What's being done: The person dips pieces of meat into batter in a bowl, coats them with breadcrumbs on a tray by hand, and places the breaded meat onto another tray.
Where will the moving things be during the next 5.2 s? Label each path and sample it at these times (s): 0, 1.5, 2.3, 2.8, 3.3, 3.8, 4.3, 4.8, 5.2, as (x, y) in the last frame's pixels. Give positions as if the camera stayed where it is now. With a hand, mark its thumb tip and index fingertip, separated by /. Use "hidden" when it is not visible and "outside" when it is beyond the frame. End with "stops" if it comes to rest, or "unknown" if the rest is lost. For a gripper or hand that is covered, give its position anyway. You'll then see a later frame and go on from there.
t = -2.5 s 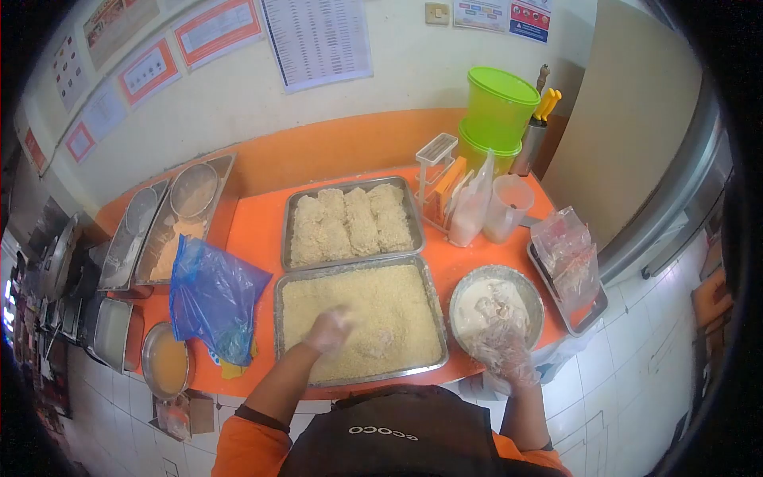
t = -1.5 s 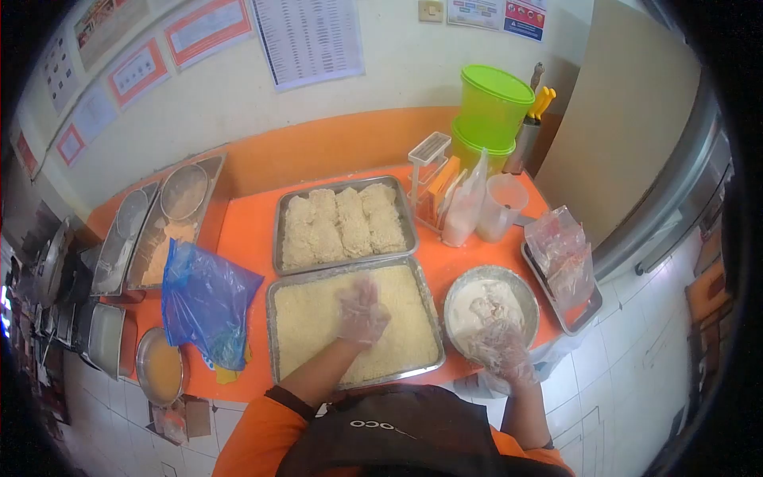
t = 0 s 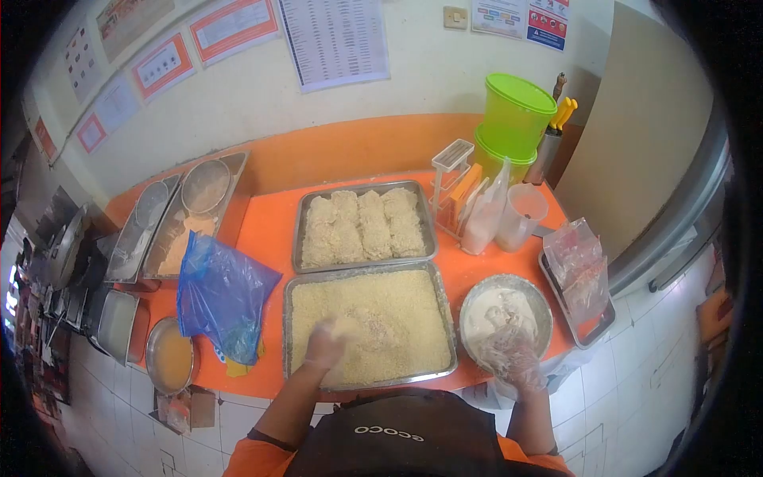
breaded meat piece: (371, 328) (358, 311) (344, 204) stops
breaded meat piece: hidden hidden hidden (500, 326) (519, 330) (524, 320) (509, 328) stops
left hand: (354, 336)/(342, 317) (356, 301)/(358, 287) (327, 226)/(326, 221) (303, 334)/(292, 330) (314, 337)/(303, 338) (313, 331)/(300, 331) (315, 332)/(307, 339) stops
right hand: (488, 357)/(489, 346) (494, 366)/(498, 349) (517, 362)/(521, 357) (494, 321)/(502, 317) (521, 311)/(524, 309) (548, 286)/(546, 286) (508, 326)/(512, 312) (512, 325)/(514, 314) (513, 319)/(512, 305)

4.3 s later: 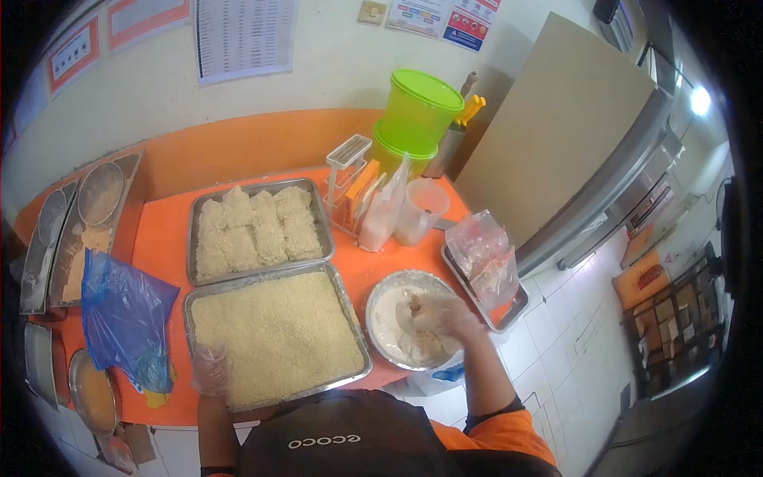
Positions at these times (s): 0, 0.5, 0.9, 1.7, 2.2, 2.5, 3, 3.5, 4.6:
breaded meat piece: (420, 322) (417, 319) (422, 320) (425, 321) (427, 327) (426, 317) (432, 318) (299, 298) (287, 342)
left hand: (222, 347)/(216, 356) (219, 349)/(213, 356) (224, 347)/(215, 356) (223, 347)/(214, 357) (224, 346)/(218, 356) (222, 347)/(212, 355) (222, 344)/(214, 355) (242, 370)/(225, 358) (262, 333)/(243, 298)
right hand: (419, 322)/(421, 308) (423, 320)/(422, 309) (423, 316)/(420, 302) (426, 313)/(426, 309) (433, 318)/(432, 302) (426, 310)/(426, 305) (440, 321)/(438, 312) (295, 312)/(308, 316) (410, 349)/(412, 321)

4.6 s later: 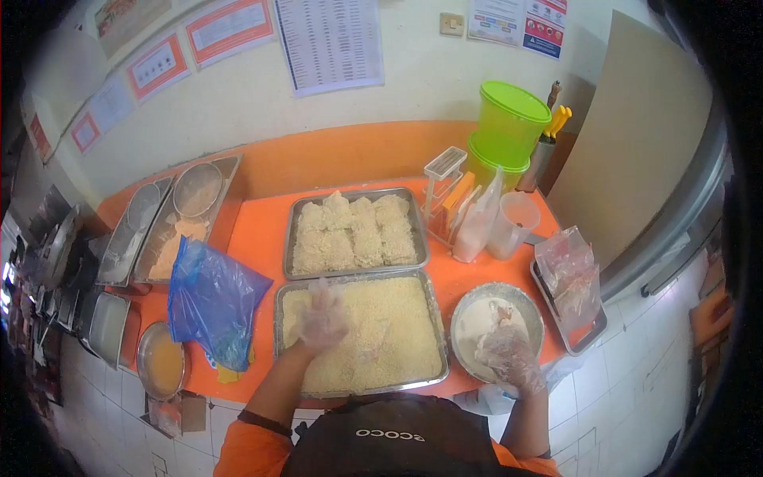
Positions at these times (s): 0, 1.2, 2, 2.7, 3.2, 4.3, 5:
breaded meat piece: (371, 340) (378, 324) (357, 328) (365, 323) (350, 334) (354, 317) (348, 318)
left hand: (349, 329)/(335, 295) (404, 320)/(393, 285) (373, 315)/(354, 287) (372, 323)/(364, 325) (328, 364)/(311, 346) (380, 309)/(367, 279) (355, 326)/(340, 327)
right hand: (486, 359)/(493, 333) (494, 365)/(492, 353) (495, 367)/(500, 347) (494, 370)/(494, 358) (491, 362)/(491, 352) stops

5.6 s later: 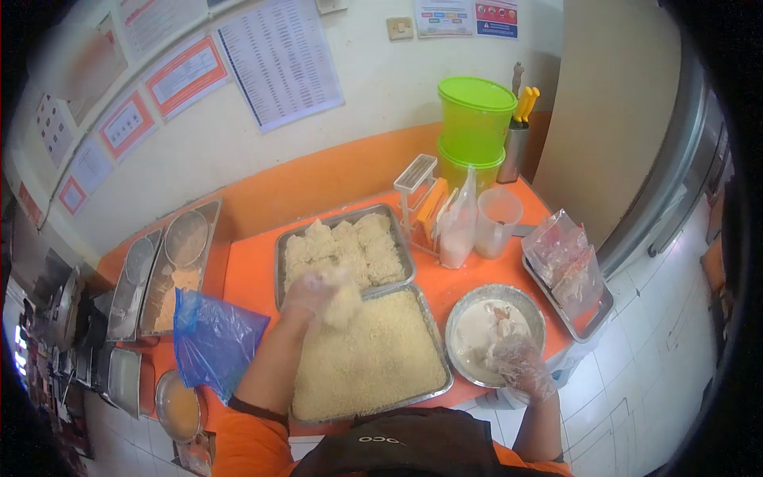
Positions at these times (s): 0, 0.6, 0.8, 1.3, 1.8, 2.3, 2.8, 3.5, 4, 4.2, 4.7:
breaded meat piece: (342, 299) (350, 236) stops
breaded meat piece: hidden hidden hidden (510, 333) (503, 328) (502, 334) (508, 334) (496, 343) (498, 333) (497, 337) (501, 348)
left hand: (334, 288)/(327, 288) (339, 234)/(341, 231) (333, 224)/(324, 218) (339, 229)/(334, 216) (286, 371)/(278, 367) (305, 377)/(297, 379) (303, 379)/(301, 377) (299, 378)/(301, 378) (307, 381)/(300, 381) stops
right hand: (496, 367)/(496, 350) (513, 370)/(513, 360) (510, 365)/(511, 355) (519, 334)/(522, 330) (505, 330)/(512, 332) (494, 335)/(500, 327) (504, 317)/(507, 312) (501, 342)/(503, 331) (500, 328)/(498, 317) (489, 337)/(489, 322) (495, 345)/(500, 341)

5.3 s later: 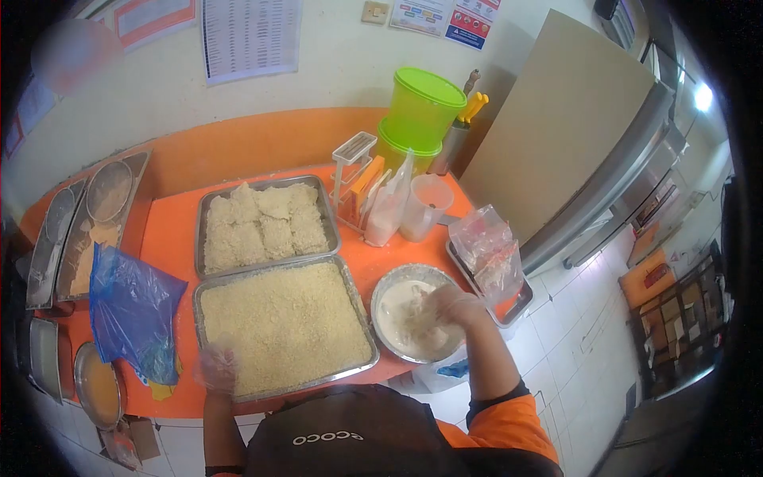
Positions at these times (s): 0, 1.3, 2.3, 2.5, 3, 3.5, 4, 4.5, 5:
breaded meat piece: (422, 318) (278, 335) (278, 335) (281, 329) (276, 318) (273, 319) (273, 327) (266, 331) (263, 335)
left hand: (225, 353)/(220, 353) (256, 345)/(245, 341) (284, 331)/(267, 302) (308, 328)/(293, 292) (303, 305)/(282, 270) (292, 306)/(274, 272) (274, 296)/(258, 281) (291, 330)/(282, 327) (258, 371)/(237, 351)
right hand: (434, 318)/(434, 308) (376, 345)/(371, 336) (412, 347)/(411, 330) (417, 349)/(414, 334) (417, 347)/(412, 318) (419, 340)/(418, 325) (423, 348)/(421, 334) stops

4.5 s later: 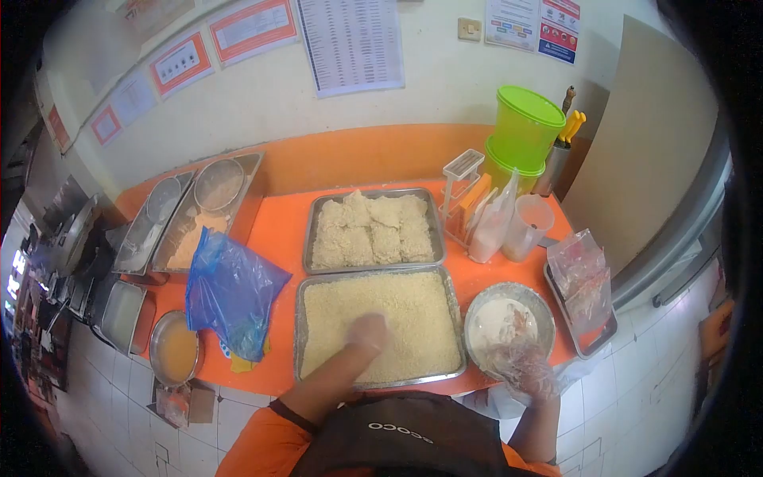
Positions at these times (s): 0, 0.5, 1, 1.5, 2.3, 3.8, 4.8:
breaded meat piece: (361, 328) (357, 331) (358, 325) (358, 326) (382, 287) (411, 209) (411, 209)
batter-covered meat piece: hidden hidden hidden hidden hidden (508, 335) (524, 331)
left hand: (385, 330)/(377, 327) (345, 362)/(329, 341) (371, 334)/(354, 304) (333, 307)/(356, 320) (380, 270)/(371, 252) (299, 335)/(298, 338) (301, 340)/(301, 339)
right hand: (504, 368)/(505, 353) (503, 365)/(502, 353) (499, 369)/(497, 356) (497, 369)/(496, 354) (515, 372)/(513, 361) (510, 339)/(513, 323) (550, 341)/(552, 337)

